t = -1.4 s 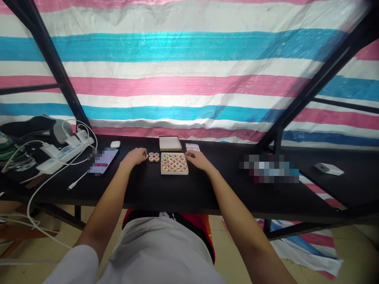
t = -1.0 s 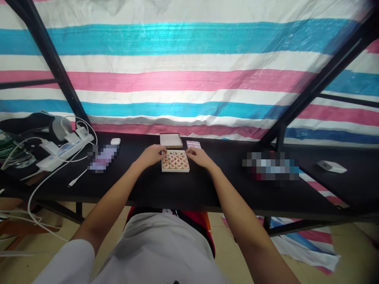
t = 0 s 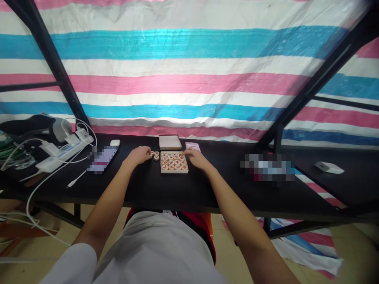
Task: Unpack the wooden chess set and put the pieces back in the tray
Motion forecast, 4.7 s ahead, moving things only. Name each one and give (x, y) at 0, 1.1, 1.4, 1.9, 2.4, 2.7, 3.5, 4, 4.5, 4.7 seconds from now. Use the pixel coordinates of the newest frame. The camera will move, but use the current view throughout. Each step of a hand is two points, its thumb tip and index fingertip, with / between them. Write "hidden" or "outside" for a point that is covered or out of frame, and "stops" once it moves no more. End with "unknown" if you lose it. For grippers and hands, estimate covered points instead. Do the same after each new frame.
round wooden chess piece: (150, 157) (164, 154) hidden hidden hidden hidden hidden hidden hidden hidden
round wooden chess piece: (152, 153) hidden hidden hidden (149, 155) (168, 152) hidden hidden hidden hidden
left hand: (152, 156)/(151, 155) (165, 154)/(164, 155) (165, 156)/(166, 155) (159, 152)/(159, 150) (150, 157)/(149, 157) (169, 152)/(167, 152) (174, 159)/(175, 157) (158, 155)/(158, 154) (159, 161)/(158, 159) (159, 158)/(159, 156)
right hand: (191, 156)/(180, 156) (187, 156)/(180, 155) (181, 155)/(174, 155) (182, 155)/(174, 153) (189, 155)/(180, 153) (188, 156)/(179, 153) (186, 156)/(180, 154) (187, 153)/(181, 150) (187, 154)/(181, 152) (182, 153)/(177, 151)

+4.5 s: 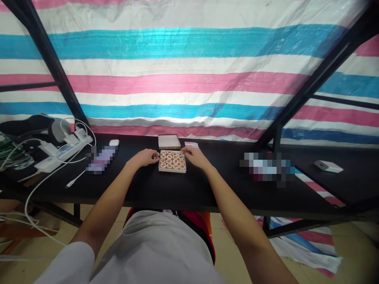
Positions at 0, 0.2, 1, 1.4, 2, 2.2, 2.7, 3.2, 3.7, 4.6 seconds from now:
folded red and white chessboard sheet: (192, 146) (192, 146) (192, 146) (192, 146) (192, 146) (192, 146) (192, 146) (192, 152) (195, 154) (198, 156)
left hand: (158, 161)/(157, 159) (158, 157)/(158, 156) (160, 151)/(162, 149) (158, 158)/(159, 156) (173, 155)/(173, 152) (175, 155)/(175, 150) (168, 157)/(168, 151) (169, 158)/(169, 153) (168, 157)/(168, 152) (166, 156)/(165, 154)
right hand: (186, 153)/(180, 151) (181, 153)/(176, 151) (178, 153)/(178, 151) (178, 154)/(176, 153) (176, 152)/(173, 150) (176, 152)/(174, 150) (181, 152)/(180, 153) (194, 151)/(198, 152) (195, 156)/(201, 147) (204, 154)/(203, 148)

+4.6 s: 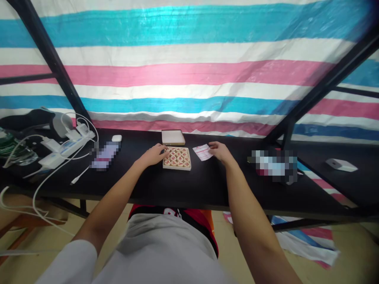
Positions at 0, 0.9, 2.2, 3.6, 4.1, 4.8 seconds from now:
yellow printed box lid: (173, 137) (173, 137) (172, 135) (177, 157) (175, 151) (177, 147)
folded red and white chessboard sheet: (203, 152) (178, 157) (176, 157) hidden hidden hidden
left hand: (170, 152)/(169, 150) (171, 158)/(172, 155) (157, 134)/(158, 130) (168, 160)/(164, 158) (169, 153)/(167, 148) (170, 147)/(169, 142)
right hand: (209, 151)/(208, 144) (191, 144)/(186, 141) (187, 144)/(184, 145) (183, 154)/(185, 146) (182, 148)/(186, 152) (182, 147)/(182, 143)

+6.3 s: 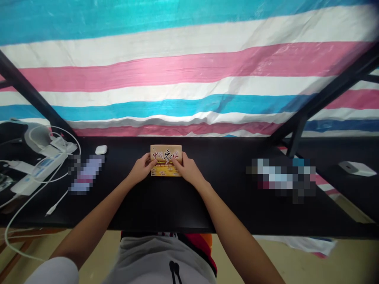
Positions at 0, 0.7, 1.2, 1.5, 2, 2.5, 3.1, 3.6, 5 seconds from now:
shallow box tray of chess pieces: hidden hidden hidden hidden hidden hidden hidden (158, 154) (167, 161)
yellow printed box lid: (166, 160) (165, 160) (165, 162) (165, 161) (166, 160) (166, 160) (164, 161) (165, 151) (167, 159)
right hand: (173, 159)/(175, 157) (172, 159)/(174, 156) (172, 159)/(173, 158) (173, 160)/(173, 157) (173, 160)/(174, 157) (173, 161)/(175, 157) (172, 160)/(174, 156) (160, 170)/(165, 152) (176, 161)/(175, 151)

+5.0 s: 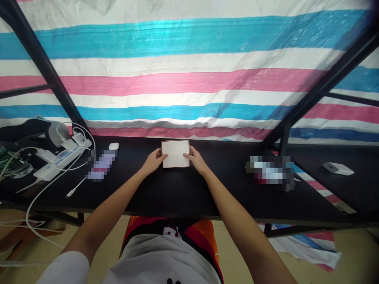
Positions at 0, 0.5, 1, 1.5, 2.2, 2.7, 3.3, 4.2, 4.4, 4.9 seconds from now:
left hand: (167, 155)/(166, 151) (169, 153)/(163, 151) (170, 157)/(170, 150) (165, 151)/(165, 150) (157, 149)/(161, 143) (166, 153)/(161, 142) (173, 158)/(178, 155) (168, 151)/(169, 154) (164, 149)/(166, 162) (167, 158)/(159, 162)

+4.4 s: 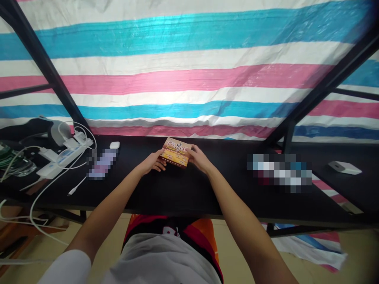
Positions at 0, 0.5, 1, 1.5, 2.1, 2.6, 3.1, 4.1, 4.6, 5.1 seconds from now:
yellow printed box lid: (176, 152) (173, 159) (172, 158) (176, 151) (198, 138) (191, 145) stops
left hand: (164, 148)/(167, 161) (167, 157)/(159, 160) (167, 156)/(164, 153) (164, 150)/(163, 139) (166, 154)/(168, 150) (163, 156)/(163, 152) (161, 157)/(162, 153) (166, 160)/(168, 157) (164, 159)/(167, 154) (166, 160)/(168, 158)
right hand: (187, 148)/(186, 145) (183, 150)/(181, 151) (182, 153)/(182, 157) (188, 146)/(186, 146) (204, 141)/(207, 139) (196, 154)/(194, 150) (199, 153)/(195, 149) stops

